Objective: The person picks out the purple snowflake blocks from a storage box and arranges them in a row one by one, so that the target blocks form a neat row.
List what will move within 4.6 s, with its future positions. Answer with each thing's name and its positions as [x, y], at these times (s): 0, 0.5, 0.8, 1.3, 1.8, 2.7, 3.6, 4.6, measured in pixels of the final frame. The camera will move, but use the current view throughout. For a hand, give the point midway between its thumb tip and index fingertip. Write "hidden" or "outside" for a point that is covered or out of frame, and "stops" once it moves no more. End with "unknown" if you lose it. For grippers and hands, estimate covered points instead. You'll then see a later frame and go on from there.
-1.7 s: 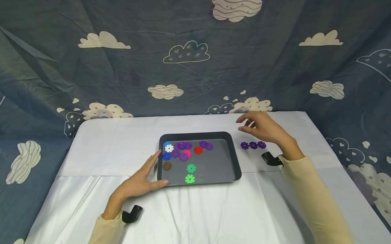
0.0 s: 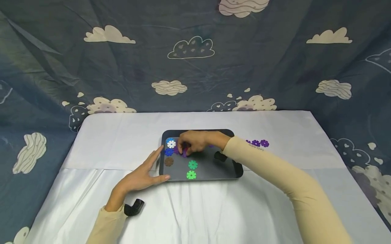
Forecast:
purple snowflake block: [185, 153] [186, 154] [186, 154] [186, 153] [191, 149] [214, 131] [260, 129] [276, 139]
right hand: [191, 154] [192, 154] [192, 154] [193, 154] [197, 148] [220, 132] [265, 129] [282, 137]

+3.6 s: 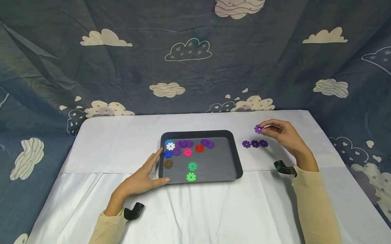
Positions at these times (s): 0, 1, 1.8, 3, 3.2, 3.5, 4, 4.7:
purple snowflake block: [258, 129] [275, 139] [273, 142] stops
right hand: [263, 129] [280, 137] [279, 140] [279, 140] [279, 140] [276, 137] [260, 130] [226, 140]

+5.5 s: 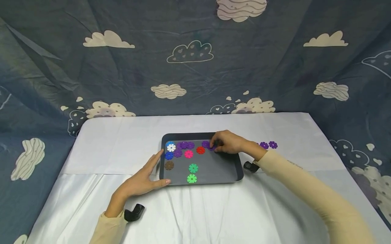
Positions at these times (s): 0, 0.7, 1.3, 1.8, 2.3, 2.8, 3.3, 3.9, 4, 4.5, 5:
purple snowflake block: [211, 147] [211, 151] [211, 152] [212, 153] [212, 152] [217, 144] [230, 140] [243, 139] [245, 139] [265, 136] [282, 142]
right hand: [219, 149] [218, 153] [218, 152] [218, 154] [219, 155] [221, 147] [234, 139] [247, 137] [250, 137] [269, 135] [284, 140]

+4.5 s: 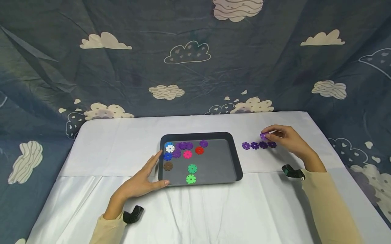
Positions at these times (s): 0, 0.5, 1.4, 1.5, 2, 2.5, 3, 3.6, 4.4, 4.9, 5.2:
purple snowflake block: [264, 136] [280, 142] stops
right hand: [268, 134] [283, 139] [287, 141] [287, 140] [287, 140] [288, 142] [287, 142] [286, 140] [253, 131] [223, 138] [206, 141]

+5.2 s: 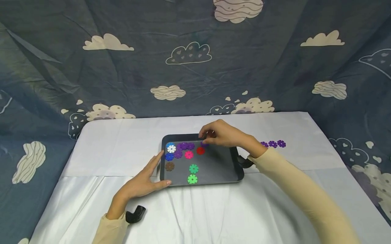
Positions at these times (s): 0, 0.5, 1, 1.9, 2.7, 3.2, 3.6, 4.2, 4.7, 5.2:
purple snowflake block: [178, 154] [178, 154] [178, 154] [179, 155] [182, 154] [185, 154] [194, 147] [224, 141] [248, 143] [251, 146]
right hand: [208, 141] [189, 151] [185, 154] [185, 157] [186, 158] [191, 154] [199, 148] [230, 141] [253, 143] [257, 146]

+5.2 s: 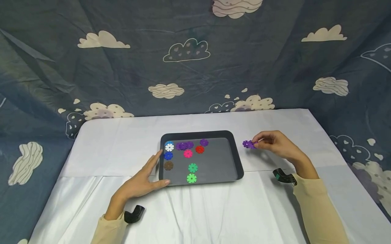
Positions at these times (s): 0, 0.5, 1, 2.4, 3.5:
purple snowflake block: [251, 144] [250, 154] stops
right hand: [257, 145] [258, 152] [259, 153] [258, 152] [223, 135]

